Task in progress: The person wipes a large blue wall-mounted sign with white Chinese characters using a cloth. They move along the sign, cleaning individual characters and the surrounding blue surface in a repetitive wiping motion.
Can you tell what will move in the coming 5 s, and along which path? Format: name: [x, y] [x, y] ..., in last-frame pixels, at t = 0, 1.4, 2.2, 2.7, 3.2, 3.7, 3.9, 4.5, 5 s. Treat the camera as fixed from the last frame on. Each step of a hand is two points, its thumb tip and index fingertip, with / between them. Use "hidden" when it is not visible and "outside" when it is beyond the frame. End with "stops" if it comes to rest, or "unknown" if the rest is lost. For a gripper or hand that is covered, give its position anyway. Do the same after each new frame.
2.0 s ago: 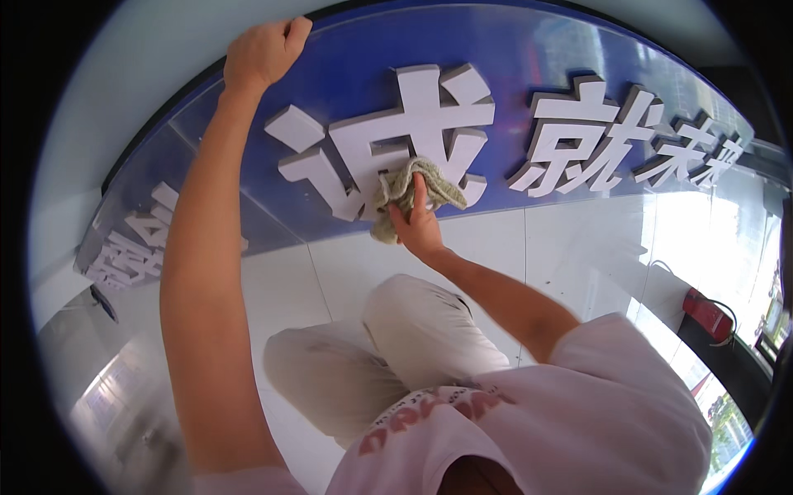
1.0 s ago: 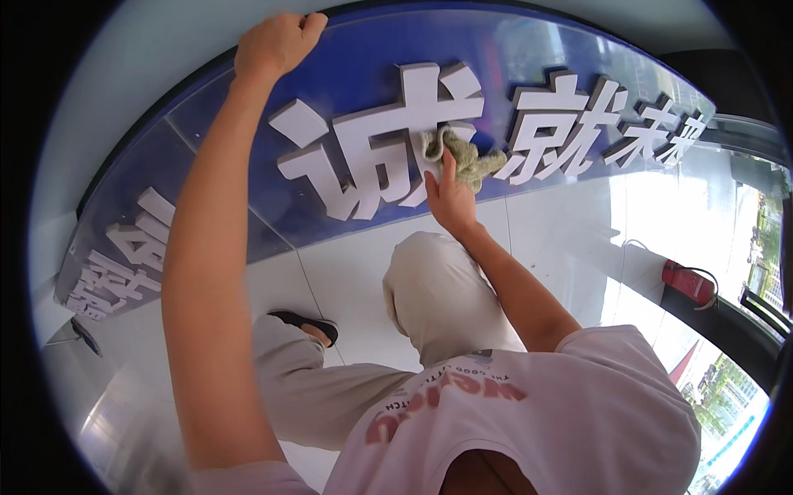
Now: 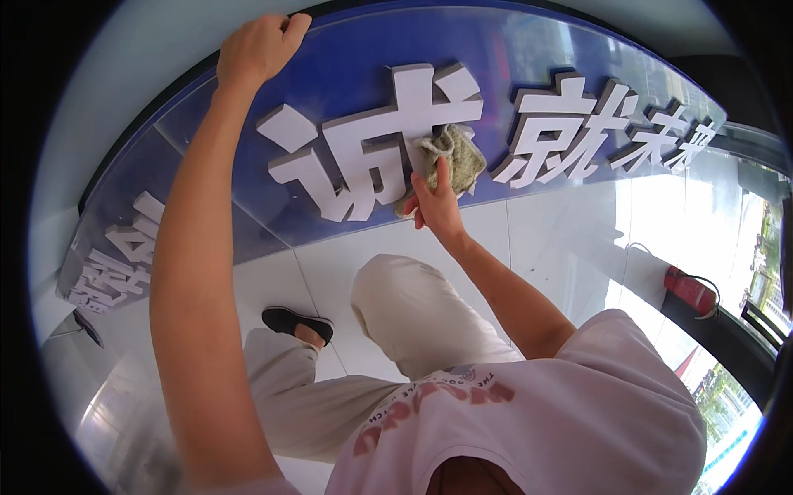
green cleaning cloth: [449, 161] [476, 181] [478, 178] [471, 133] [473, 126] [473, 141] [473, 125] [504, 125] [491, 153]
left hand: [299, 17]/[279, 44] [301, 9]/[282, 32] [285, 7]/[265, 28] [289, 8]/[268, 29] [286, 5]/[265, 24] [286, 5]/[265, 23] [283, 4]/[263, 22] [289, 7]/[267, 29] [295, 9]/[275, 31]
right hand: [415, 178]/[439, 155] [510, 151]/[514, 149] [499, 139]/[497, 130] [411, 137]/[421, 85] [428, 124]/[419, 78] [416, 139]/[444, 84] [431, 126]/[410, 81] [471, 62]/[478, 48] [508, 130]/[506, 119]

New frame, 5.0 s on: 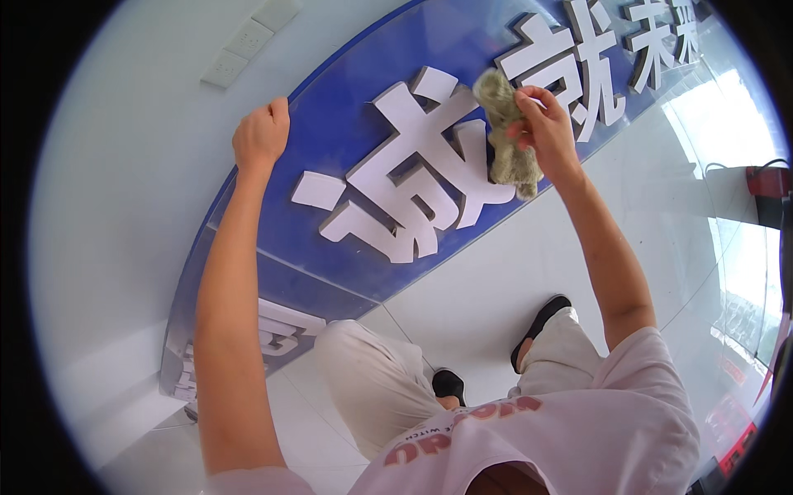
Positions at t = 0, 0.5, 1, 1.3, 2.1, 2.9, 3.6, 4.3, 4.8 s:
green cleaning cloth: [507, 134] [443, 116] [435, 120] [451, 129] [452, 157] [421, 136] [354, 176] [396, 239] [387, 214]
right hand: [506, 103]/[501, 96] [447, 136]/[433, 101] [446, 126]/[432, 97] [427, 135]/[432, 103] [451, 121]/[434, 101] [428, 150]/[383, 116] [316, 159]/[324, 152] [388, 229]/[392, 222] [379, 236]/[372, 198]

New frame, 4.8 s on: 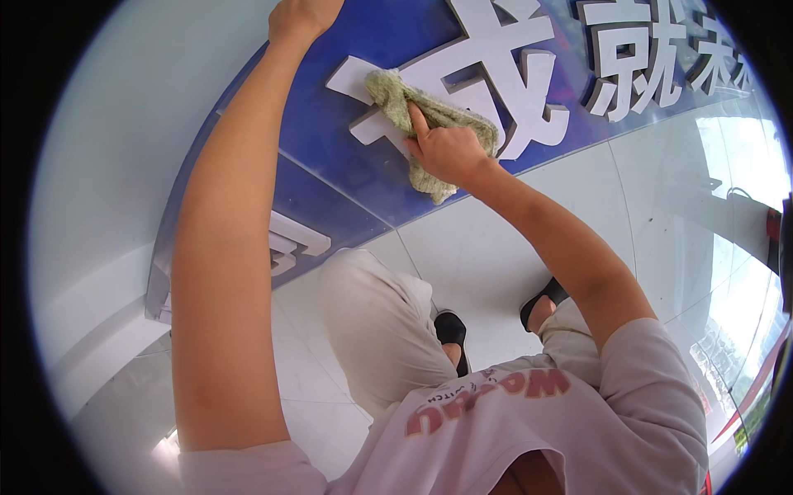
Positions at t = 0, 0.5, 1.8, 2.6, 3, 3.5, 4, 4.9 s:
green cleaning cloth: [428, 126] [425, 126] [396, 143] [397, 138] [380, 146] [446, 122] [444, 126] [479, 67]
right hand: [414, 148]/[414, 107] [410, 131]/[399, 98] [397, 157]/[386, 127] [415, 128]/[395, 105] [399, 136]/[372, 115] [462, 97]/[462, 75] [448, 91]/[448, 79] [467, 124]/[466, 89]

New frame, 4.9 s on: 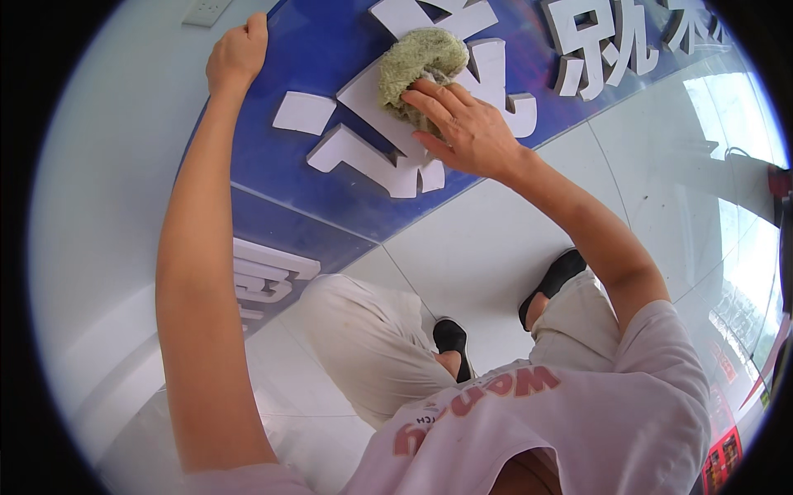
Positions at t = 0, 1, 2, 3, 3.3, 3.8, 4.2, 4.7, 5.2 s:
green cleaning cloth: [421, 72] [417, 95] [464, 132] [450, 142] [455, 148] [461, 160] [454, 152] [454, 157] [464, 149]
left hand: [256, 15]/[252, 39] [244, 19]/[236, 39] [254, 12]/[249, 35] [253, 19]/[251, 47] [251, 20]/[248, 45] [251, 20]/[249, 43] [256, 14]/[249, 37] [250, 15]/[243, 41] [245, 14]/[236, 37]
right hand: [420, 134]/[411, 99] [424, 113]/[403, 95] [466, 124]/[462, 111] [436, 140]/[443, 112] [456, 153]/[458, 113] [435, 170]/[433, 145] [439, 155]/[453, 121] [406, 173]/[423, 128] [416, 174]/[426, 119]

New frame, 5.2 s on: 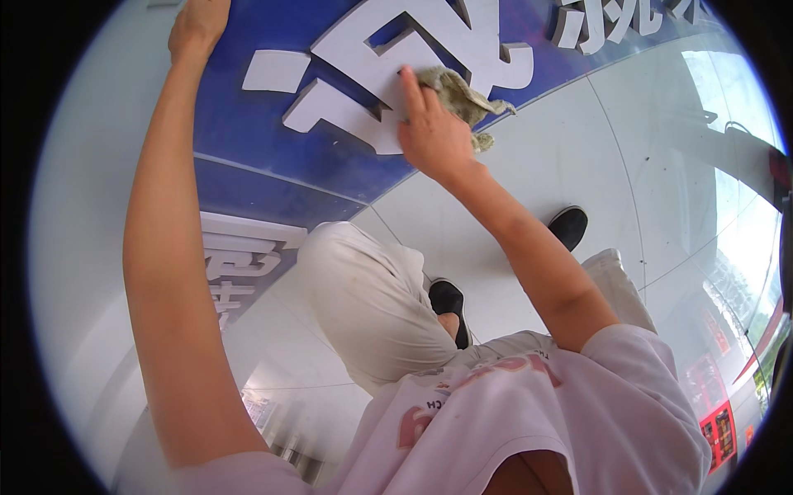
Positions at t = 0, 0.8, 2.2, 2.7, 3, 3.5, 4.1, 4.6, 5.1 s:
green cleaning cloth: [456, 101] [455, 106] [489, 166] [516, 120] [431, 175] [442, 140] [470, 131] [427, 187] [469, 122]
left hand: outside/[203, 9] outside/[206, 7] outside/[221, 17] [215, 2]/[217, 20] [200, 16]/[201, 34] [189, 20]/[186, 40] [180, 23]/[181, 42] [180, 27]/[180, 49] [176, 31]/[176, 50]
right hand: [403, 129]/[412, 71] [388, 133]/[404, 71] [510, 170]/[502, 149] [549, 92]/[567, 84] [430, 161]/[437, 141] [437, 157]/[439, 128] [446, 144]/[472, 117] [435, 194]/[424, 173] [469, 138]/[475, 109]

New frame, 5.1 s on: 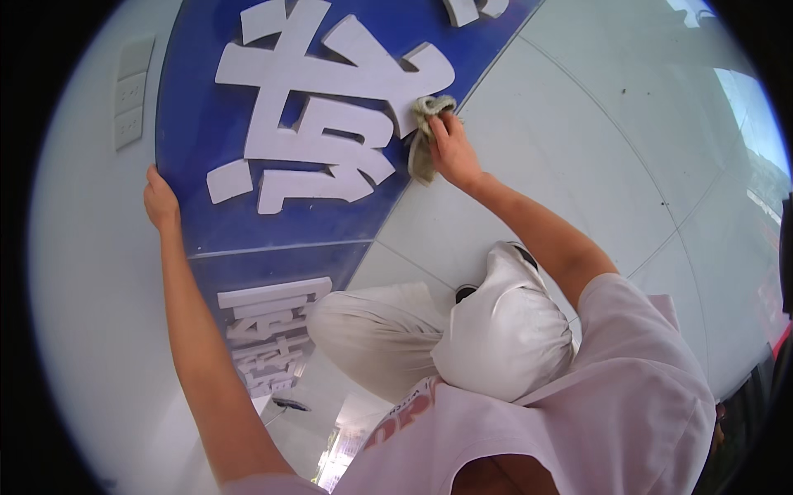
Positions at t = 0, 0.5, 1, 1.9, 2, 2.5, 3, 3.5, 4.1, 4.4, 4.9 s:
green cleaning cloth: [426, 134] [363, 73] [385, 56] [338, 54] [358, 51] [232, 67] [429, 89] [375, 80] [314, 90] [384, 108] [292, 127]
right hand: [433, 148]/[426, 119] [375, 94]/[356, 78] [412, 79]/[394, 56] [368, 53]/[346, 28] [378, 57]/[366, 32] [274, 84]/[233, 70] [430, 95]/[419, 72] [401, 87]/[375, 78] [346, 112]/[317, 90] [400, 119]/[385, 87] [306, 126]/[274, 97]

